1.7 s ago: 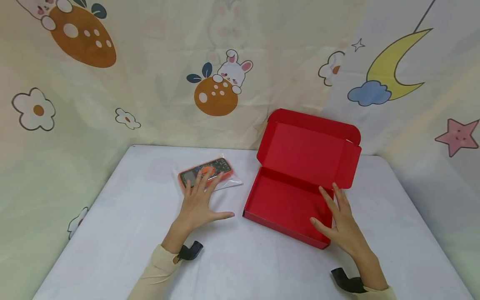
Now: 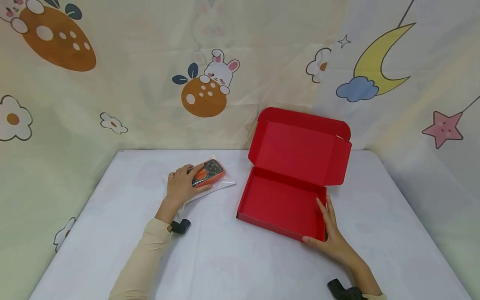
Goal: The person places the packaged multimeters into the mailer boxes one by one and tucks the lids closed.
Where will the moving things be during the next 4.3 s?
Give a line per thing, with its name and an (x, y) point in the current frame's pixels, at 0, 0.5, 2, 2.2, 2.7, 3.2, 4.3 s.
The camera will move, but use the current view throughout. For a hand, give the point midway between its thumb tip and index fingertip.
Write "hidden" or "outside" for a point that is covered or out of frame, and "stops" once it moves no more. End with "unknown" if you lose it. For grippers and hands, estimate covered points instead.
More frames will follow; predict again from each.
orange multimeter in clear plastic bag: (199, 174) (199, 175) (199, 176) (200, 178) (205, 179) (215, 187) (240, 191)
left hand: (207, 176) (207, 176) (205, 176) (207, 177) (212, 180) (224, 187) (248, 195)

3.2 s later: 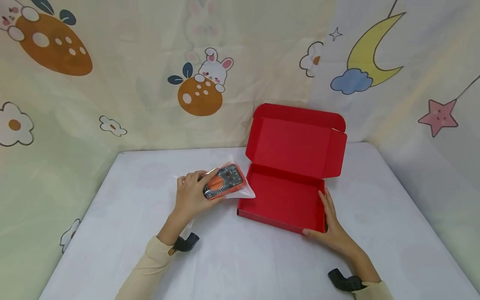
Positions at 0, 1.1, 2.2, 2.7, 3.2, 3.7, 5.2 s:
orange multimeter in clear plastic bag: (214, 184) (238, 188) (257, 188) (263, 189) (280, 196) (286, 196) (286, 198)
left hand: (222, 184) (246, 191) (266, 194) (271, 195) (288, 203) (293, 202) (294, 196)

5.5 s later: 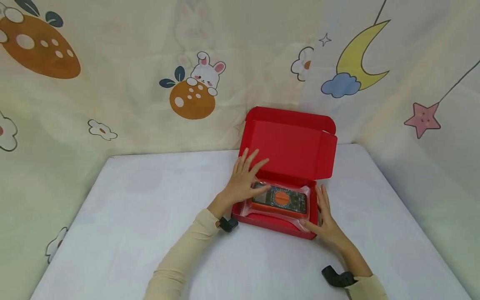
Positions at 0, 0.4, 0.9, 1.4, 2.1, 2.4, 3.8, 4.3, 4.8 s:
red cardboard mailer box: (283, 176) (283, 176) (282, 177) (281, 176) (282, 175) (282, 178) (281, 190) stops
left hand: (270, 174) (249, 162) (251, 166) (251, 166) (250, 167) (253, 173) (244, 179) (234, 148) (242, 146)
right hand: (312, 204) (327, 178) (331, 176) (324, 179) (322, 183) (323, 188) (331, 188) (342, 172) (341, 164)

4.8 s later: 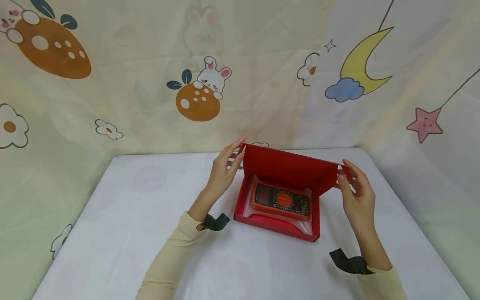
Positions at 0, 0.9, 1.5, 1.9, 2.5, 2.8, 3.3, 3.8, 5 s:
red cardboard mailer box: (284, 190) (281, 197) (281, 202) (280, 202) (280, 203) (280, 204) (279, 207) stops
left hand: (246, 148) (243, 166) (240, 186) (239, 197) (237, 207) (236, 214) (237, 222) stops
right hand: (345, 168) (341, 188) (338, 208) (335, 217) (331, 227) (328, 234) (323, 242) (320, 245) (318, 246)

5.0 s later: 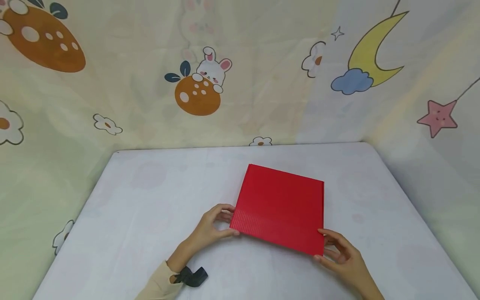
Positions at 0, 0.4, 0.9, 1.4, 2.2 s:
left hand: (238, 223) (240, 224) (240, 225) (242, 217) (248, 214)
right hand: (321, 245) (323, 241) (323, 242) (316, 236) (315, 231)

